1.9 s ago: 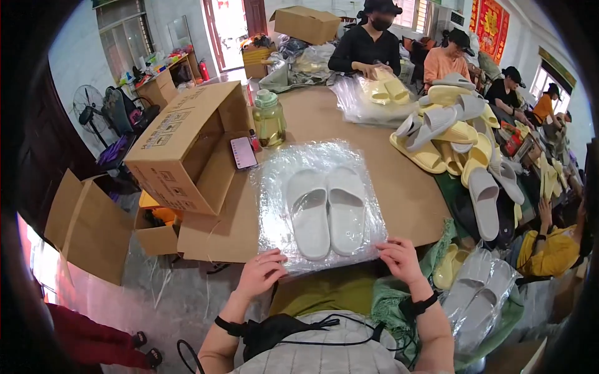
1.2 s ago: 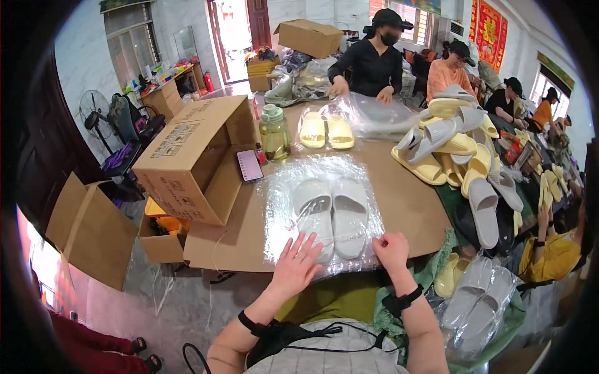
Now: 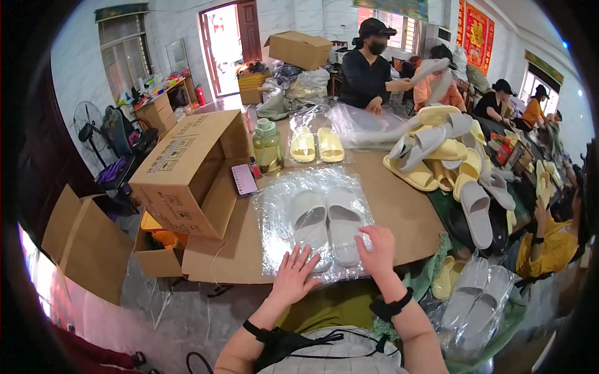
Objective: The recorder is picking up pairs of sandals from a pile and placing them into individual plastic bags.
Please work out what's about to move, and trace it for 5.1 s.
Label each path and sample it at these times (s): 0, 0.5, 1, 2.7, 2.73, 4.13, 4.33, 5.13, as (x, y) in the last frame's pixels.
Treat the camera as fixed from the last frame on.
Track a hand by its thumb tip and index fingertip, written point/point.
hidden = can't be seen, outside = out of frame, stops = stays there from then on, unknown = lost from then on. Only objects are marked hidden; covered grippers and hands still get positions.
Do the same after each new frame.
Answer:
grey sandals in clear plastic bag: (328, 229) (326, 218) (401, 258) (450, 286) (450, 286) (450, 286) (450, 286) hidden
pair of grey sandals: (476, 213) (476, 213) (476, 213) (472, 212) (471, 212) (376, 229) (384, 232) (424, 277)
left hand: (319, 281)/(319, 256) (312, 282)/(307, 254) (313, 282)/(300, 248) (315, 285)/(304, 256) (316, 285)/(304, 256) (318, 284)/(306, 255) (319, 284)/(306, 256) (323, 275)/(325, 266)
right hand: (356, 239)/(361, 231) (318, 215)/(322, 213) (381, 259)/(386, 256) (473, 221)/(486, 221) (471, 221)/(482, 221) (367, 227)/(381, 224) (378, 227)/(385, 227) (427, 276)/(432, 264)

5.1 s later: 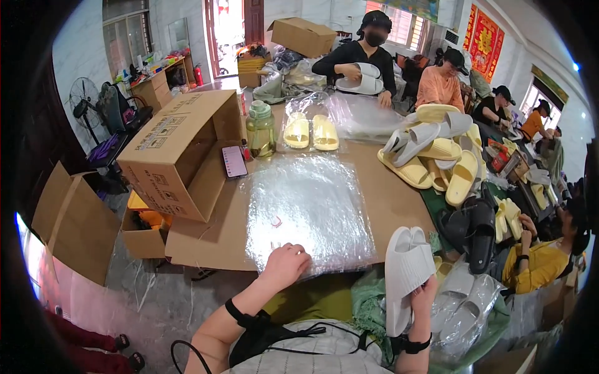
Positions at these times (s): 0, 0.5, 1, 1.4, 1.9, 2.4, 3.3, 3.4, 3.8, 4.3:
pair of grey sandals: (409, 276) (397, 282) (387, 288) (356, 288) (356, 284) (343, 264) (327, 216) (329, 219) stops
clear plastic bag: (307, 215) (308, 215) (307, 216) (306, 215) (319, 218) (324, 224) (325, 227) stops
left hand: (305, 266)/(308, 256) (311, 262)/(308, 250) (306, 241)/(308, 243) (314, 243)/(313, 244) (323, 254)/(323, 252) (334, 264)/(334, 262) (290, 253)/(288, 249) (284, 250)/(280, 248) (299, 271)/(295, 273) (285, 268)/(286, 263)
right hand: (412, 276)/(418, 263) (401, 283)/(407, 271) (390, 294)/(396, 279) (356, 301)/(363, 290) (358, 286)/(367, 285) (344, 266)/(352, 266) (319, 242)/(334, 219) (333, 268)/(341, 248) (408, 264)/(403, 265) (386, 261)/(383, 261)

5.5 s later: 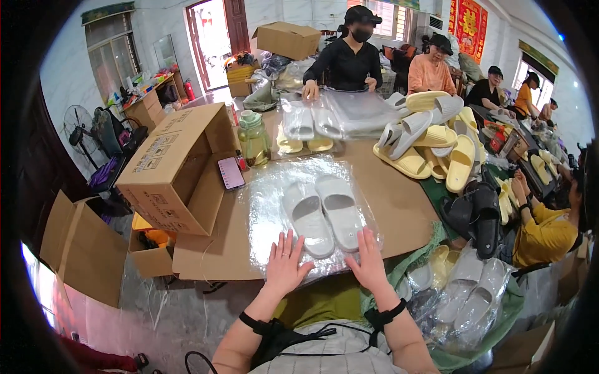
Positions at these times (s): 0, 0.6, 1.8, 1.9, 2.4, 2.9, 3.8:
pair of grey sandals: (324, 215) (324, 216) (392, 246) (421, 261) (467, 284) (446, 288) (464, 278)
clear plastic bag: (323, 220) (323, 219) (391, 251) (418, 267) (464, 290) (445, 291) (463, 282)
right hand: (346, 258)/(361, 232) (343, 243)/(360, 225) (388, 247)/(392, 251) (419, 262)/(422, 266) (454, 287)/(457, 287) (427, 291)/(430, 293) (454, 237)/(459, 234)

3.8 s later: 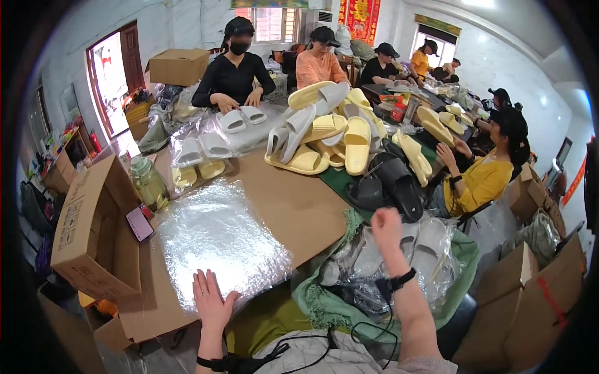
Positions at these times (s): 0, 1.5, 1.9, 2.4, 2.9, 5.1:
pair of black sandals: (387, 187) (313, 215) (309, 222) (331, 227) (319, 267) (312, 295)
left hand: (235, 294)/(207, 272) (239, 291)/(211, 271) (247, 295)/(218, 270) (246, 298)/(225, 272) (235, 281)/(228, 270) (242, 276)/(238, 273)
right hand: (374, 217)/(378, 212) (311, 206)/(317, 203) (311, 221)/(315, 211) (340, 224)/(343, 220) (337, 270)/(334, 260) (329, 302)/(331, 291)

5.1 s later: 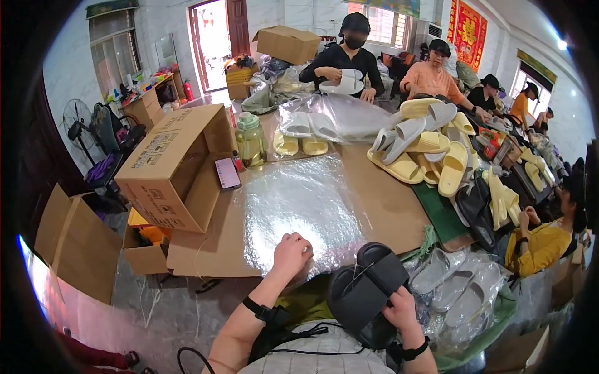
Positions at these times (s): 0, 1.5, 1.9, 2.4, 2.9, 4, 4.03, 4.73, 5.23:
pair of black sandals: (368, 292) (360, 266) (354, 245) (360, 251) (382, 261) (385, 271) (385, 271) (379, 272) (377, 276)
clear plastic bag: (301, 218) (316, 161) (305, 190) (308, 211) (306, 208) (292, 222) (293, 222) (301, 223) (308, 223)
left hand: (310, 252)/(308, 248) (281, 240)/(287, 240) (309, 263)/(316, 265) (285, 231)/(273, 204) (261, 227)/(251, 215) (342, 234)/(339, 217) (343, 234)/(340, 217) (312, 253)/(304, 221) (312, 219)/(304, 186)
right hand: (379, 304)/(385, 294) (372, 275)/(376, 260) (358, 246)/(366, 243) (363, 253)/(373, 251) (391, 267)/(396, 257) (394, 277)/(399, 264) (393, 276)/(398, 264) (389, 282)/(394, 268) (388, 283)/(392, 269)

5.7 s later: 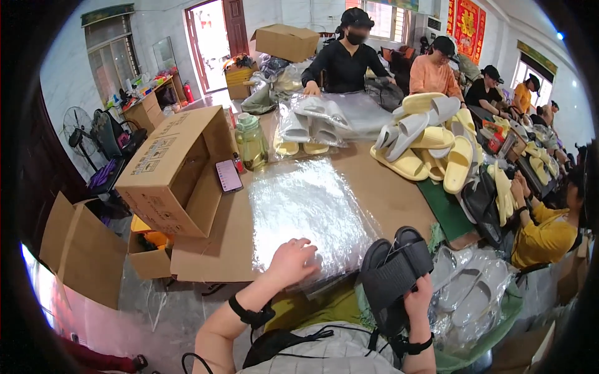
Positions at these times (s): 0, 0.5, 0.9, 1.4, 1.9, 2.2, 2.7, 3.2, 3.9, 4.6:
pair of black sandals: (396, 275) (384, 278) (348, 291) (326, 251) (320, 220) (321, 221) (311, 217) (392, 273) (420, 307) (422, 302)
clear plastic bag: (309, 223) (306, 223) (308, 222) (313, 222) (315, 227) (319, 230) (311, 225) (392, 279) (417, 312) (421, 306)
left hand: (315, 267)/(314, 251) (310, 255)/(309, 250) (307, 247)/(310, 238) (322, 266)/(329, 251) (305, 275)/(310, 257) (293, 258)/(294, 242) (288, 265)/(287, 244) (295, 270)/(290, 246) stops
right hand: (405, 282)/(411, 268) (394, 285)/(400, 271) (359, 299)/(366, 291) (328, 250)/(335, 245) (309, 239)/(322, 215) (328, 261)/(332, 260) (307, 211)/(313, 210) (396, 278)/(402, 276) (417, 322)/(422, 318) (465, 246)/(470, 241)

